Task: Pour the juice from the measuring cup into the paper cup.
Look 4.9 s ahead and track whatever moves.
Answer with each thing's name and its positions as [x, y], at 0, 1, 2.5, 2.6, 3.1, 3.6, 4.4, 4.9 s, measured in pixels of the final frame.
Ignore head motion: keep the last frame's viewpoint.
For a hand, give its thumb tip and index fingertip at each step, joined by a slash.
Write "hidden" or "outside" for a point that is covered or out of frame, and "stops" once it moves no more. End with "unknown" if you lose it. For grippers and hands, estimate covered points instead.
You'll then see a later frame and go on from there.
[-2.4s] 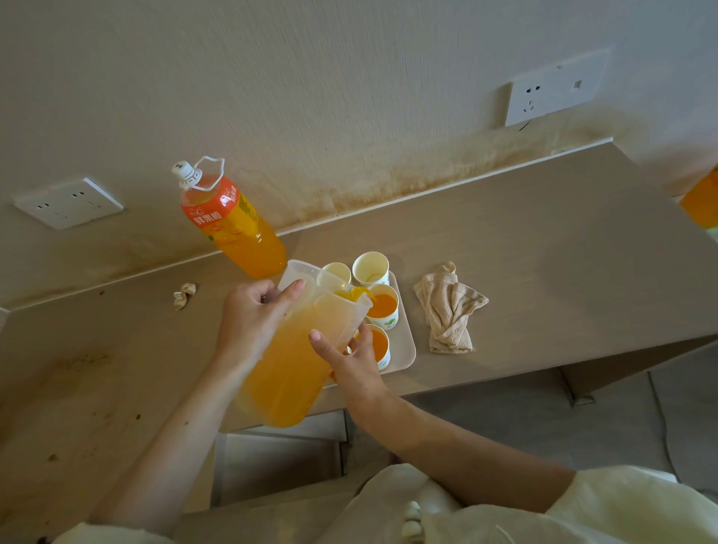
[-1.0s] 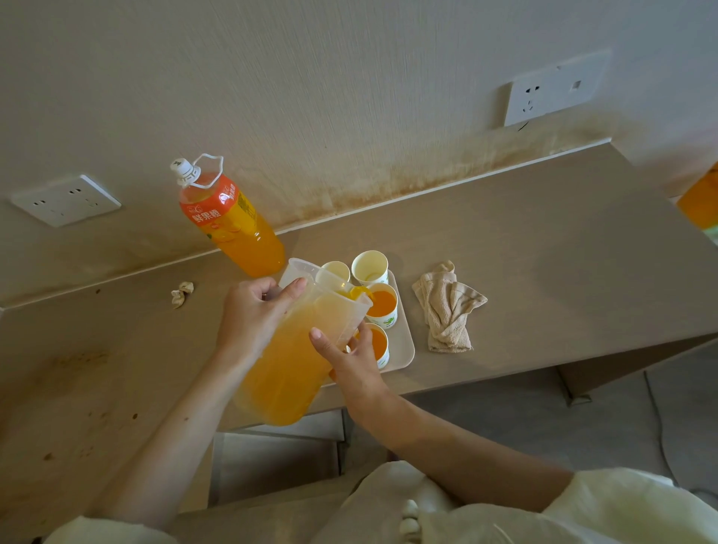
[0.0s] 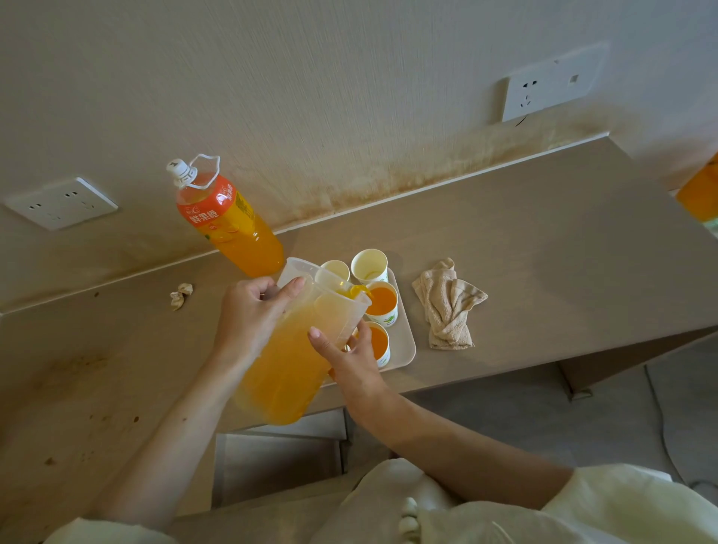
translucent plastic measuring cup: [301, 342] [291, 338] [292, 281] stops
left hand: [304, 275]/[267, 310] [286, 274]/[260, 310] [290, 223]/[268, 253] [291, 221]/[269, 252] [291, 221]/[269, 251] [289, 220]/[269, 251] [292, 218]/[273, 248] [294, 219]/[271, 250]
right hand: [307, 332]/[345, 305] [296, 330]/[338, 297] [296, 273]/[340, 259] [296, 272]/[341, 260] [293, 273]/[339, 260] [292, 272]/[336, 259] [292, 271]/[336, 259] [286, 266]/[335, 261]

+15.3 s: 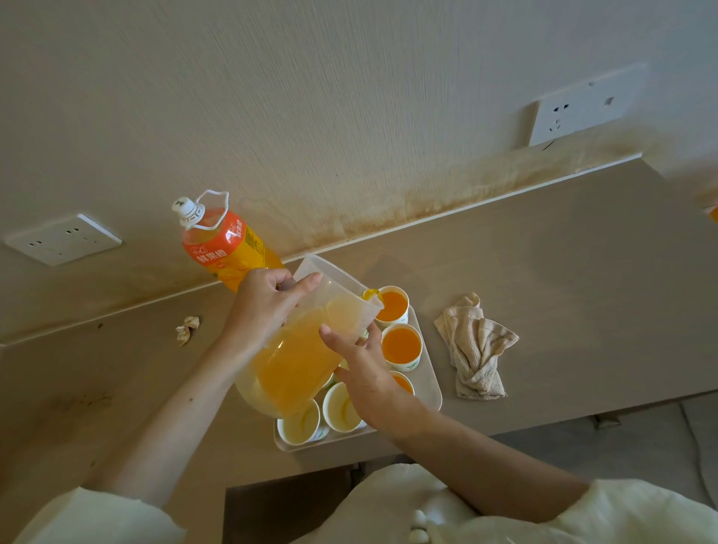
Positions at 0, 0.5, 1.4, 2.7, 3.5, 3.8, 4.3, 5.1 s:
translucent plastic measuring cup: [307, 339] [306, 330] [270, 359] [272, 361] [274, 360] [276, 361] [273, 363] [270, 363]
left hand: [319, 271]/[289, 303] [312, 270]/[278, 302] [264, 300]/[236, 338] [273, 300]/[244, 334] [279, 296]/[250, 331] [280, 297]/[252, 330] [279, 299]/[244, 331] [277, 296]/[250, 328]
right hand: [314, 327]/[352, 309] [305, 322]/[355, 295] [272, 357]/[311, 323] [269, 357]/[309, 327] [271, 355]/[310, 328] [275, 356]/[312, 328] [276, 359]/[310, 331] [273, 361]/[306, 332]

